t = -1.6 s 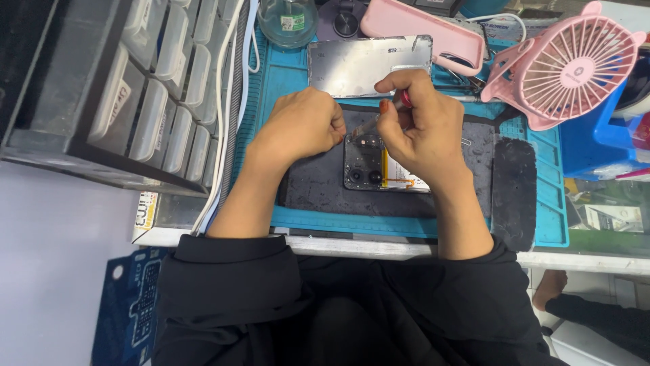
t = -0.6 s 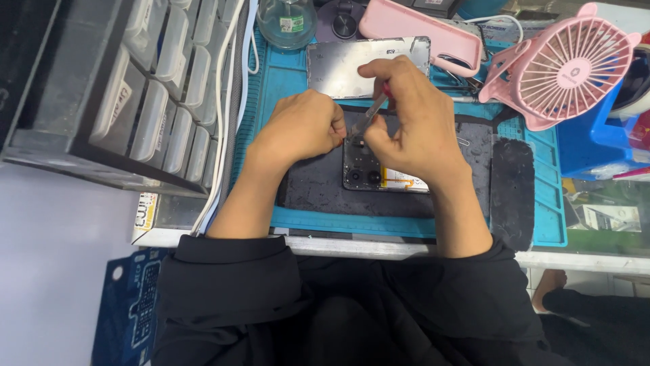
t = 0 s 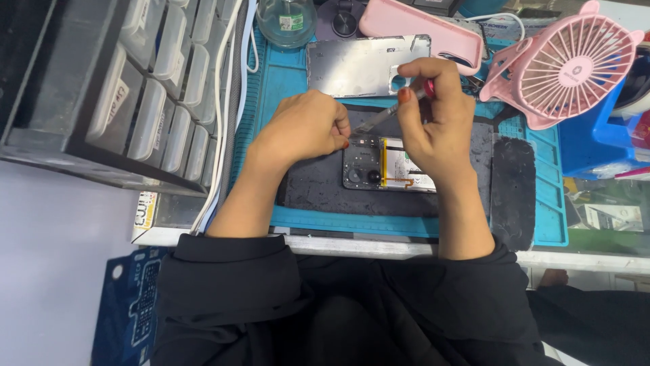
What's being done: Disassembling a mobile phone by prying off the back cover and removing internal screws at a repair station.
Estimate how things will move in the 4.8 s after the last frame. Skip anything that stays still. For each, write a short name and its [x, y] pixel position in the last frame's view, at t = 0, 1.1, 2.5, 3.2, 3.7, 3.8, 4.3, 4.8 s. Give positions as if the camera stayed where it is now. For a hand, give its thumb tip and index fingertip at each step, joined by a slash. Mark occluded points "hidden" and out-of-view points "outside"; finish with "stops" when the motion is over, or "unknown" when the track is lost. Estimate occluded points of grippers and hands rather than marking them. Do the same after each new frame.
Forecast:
precision screwdriver with red cap: [392, 110] [390, 132] hidden [393, 139] [394, 137] [393, 135] [397, 135] [407, 131]
left hand: [338, 141]/[340, 145] [346, 143]/[334, 141] [342, 132]/[332, 131] [350, 147]/[352, 144] [351, 159]/[354, 152] [352, 162]/[354, 153] [352, 161]/[351, 156] [356, 164]/[349, 161]
right hand: [406, 88]/[405, 77] [397, 112]/[387, 104] [382, 128]/[376, 98] [396, 118]/[387, 96] [394, 116]/[388, 93] [397, 115]/[389, 94] [400, 113]/[395, 93] [411, 111]/[409, 90]

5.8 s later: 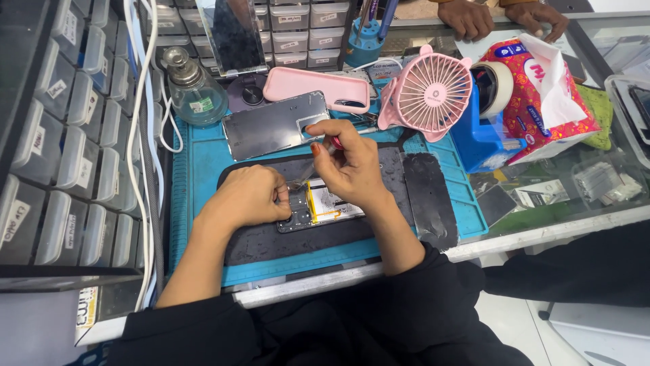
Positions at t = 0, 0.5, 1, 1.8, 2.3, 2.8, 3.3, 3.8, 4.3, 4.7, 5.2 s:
precision screwdriver with red cap: [314, 163] [318, 162] [318, 162] [323, 160] [326, 161] [326, 161] [328, 162] [327, 163] [323, 164] [308, 169] [295, 181]
left hand: [285, 208]/[276, 208] [286, 208]/[277, 207] [287, 206]/[275, 206] [281, 195]/[271, 195] [268, 184]/[260, 187] [263, 188]/[257, 189] [264, 187]/[261, 188] [262, 196]/[266, 191] [272, 210]/[271, 186] stops
right hand: [317, 145]/[312, 133] [320, 144]/[316, 131] [320, 143]/[316, 133] [325, 141]/[322, 129] [326, 141]/[322, 130] [325, 143]/[320, 133] [327, 144]/[322, 133] [326, 143]/[322, 132] [323, 141]/[317, 130] [312, 146]/[307, 137] [289, 163]/[280, 157]

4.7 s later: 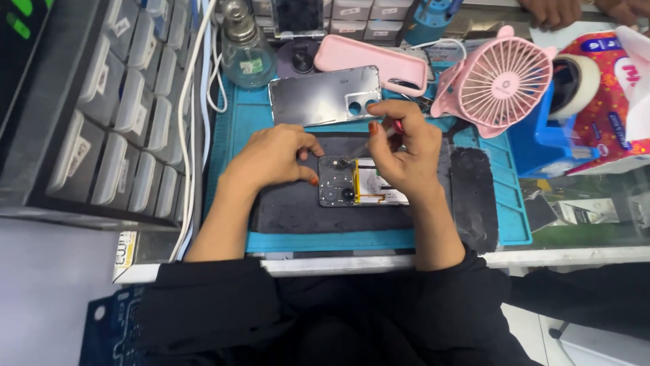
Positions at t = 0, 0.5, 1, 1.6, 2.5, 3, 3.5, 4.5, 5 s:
precision screwdriver with red cap: [367, 145] [350, 156] [340, 162] [336, 170] [337, 162] [329, 160] [328, 163] [359, 154] [393, 160]
left hand: [314, 183]/[316, 158] [315, 182]/[319, 158] [316, 181]/[321, 157] [319, 181]/[319, 157] [310, 177]/[318, 175] [317, 182]/[316, 174] [316, 189]/[318, 178] [326, 175]/[318, 184] [314, 155]/[299, 165]
right hand: [375, 121]/[372, 111] [347, 137]/[339, 128] [331, 144]/[327, 133] [316, 164]/[316, 145] [336, 153]/[315, 140] [312, 157]/[309, 149] [336, 157]/[304, 121] [372, 130]/[366, 118] [418, 134]/[410, 125]

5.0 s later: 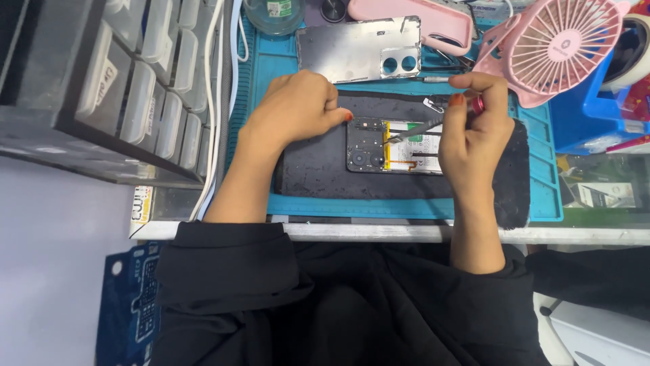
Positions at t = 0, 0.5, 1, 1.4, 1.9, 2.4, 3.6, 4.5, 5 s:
precision screwdriver with red cap: [432, 123] [415, 125] [408, 122] [411, 121] [421, 123] [456, 125] [426, 148] [420, 149] [444, 139]
left hand: [340, 116]/[324, 126] [327, 122]/[323, 125] [347, 117]/[345, 112] [352, 121]/[352, 119] [355, 123]/[366, 125] [381, 147]/[380, 147] [323, 115]/[330, 128] [343, 122]/[349, 132] [379, 154]/[374, 159]
right hand: [465, 94]/[456, 84] [443, 96]/[429, 82] [412, 112]/[408, 83] [417, 122]/[411, 85] [433, 134]/[428, 83] [476, 108]/[485, 89] [437, 132]/[437, 118] [431, 160]/[425, 115] [466, 120]/[476, 108]

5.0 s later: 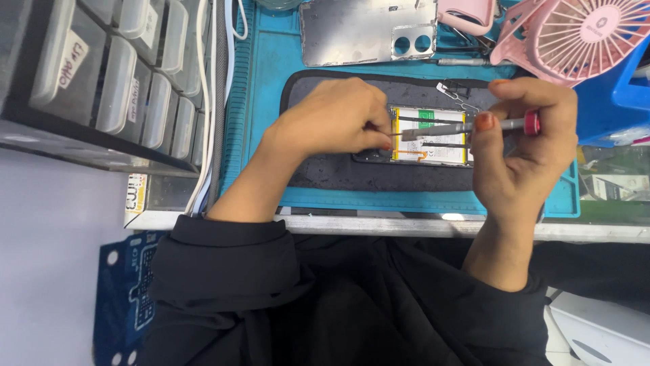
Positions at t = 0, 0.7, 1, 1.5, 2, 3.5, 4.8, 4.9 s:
precision screwdriver with red cap: [463, 129] [414, 146] [403, 133] [402, 134] [402, 138] [399, 128] [372, 139] [377, 137]
left hand: [388, 143]/[383, 148] [338, 106]/[332, 111] [345, 103]/[342, 93] [353, 108]/[353, 105] [347, 122]/[360, 128] [323, 109]/[336, 114] [337, 107]/[334, 116] [333, 107]/[320, 116]
right hand: [490, 108]/[502, 94] [409, 126]/[411, 117] [380, 131]/[389, 100] [400, 142]/[391, 98] [416, 156]/[392, 107] [392, 114]/[387, 96] [382, 119]/[355, 109] [389, 135]/[353, 99]

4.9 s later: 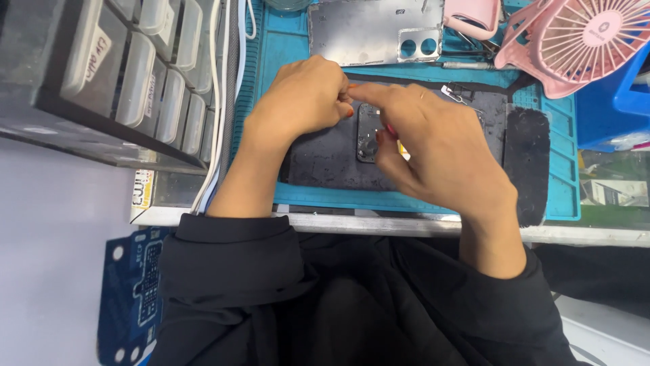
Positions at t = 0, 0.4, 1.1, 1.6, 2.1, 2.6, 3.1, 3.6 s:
precision screwdriver with red cap: [383, 137] [381, 136] [427, 150] [411, 170] [425, 149] [413, 147] [382, 131] [363, 124]
opened phone with exposed battery: [406, 137] [406, 137] [420, 137] [420, 139] [417, 137] [418, 136] [418, 139] [419, 144]
left hand: [337, 107]/[325, 116] [335, 114]/[339, 126] [355, 149]/[335, 145] [342, 136]/[340, 143] [335, 138]/[338, 149] [341, 137]/[336, 150] [356, 141]/[334, 148] [342, 140]/[341, 157]
right hand: [394, 136]/[360, 99] [371, 118]/[365, 94] [454, 130]/[450, 115] [441, 166]/[437, 153] [461, 138]/[457, 122] [442, 127]/[434, 117] [377, 105]/[394, 77] [368, 113]/[342, 80]

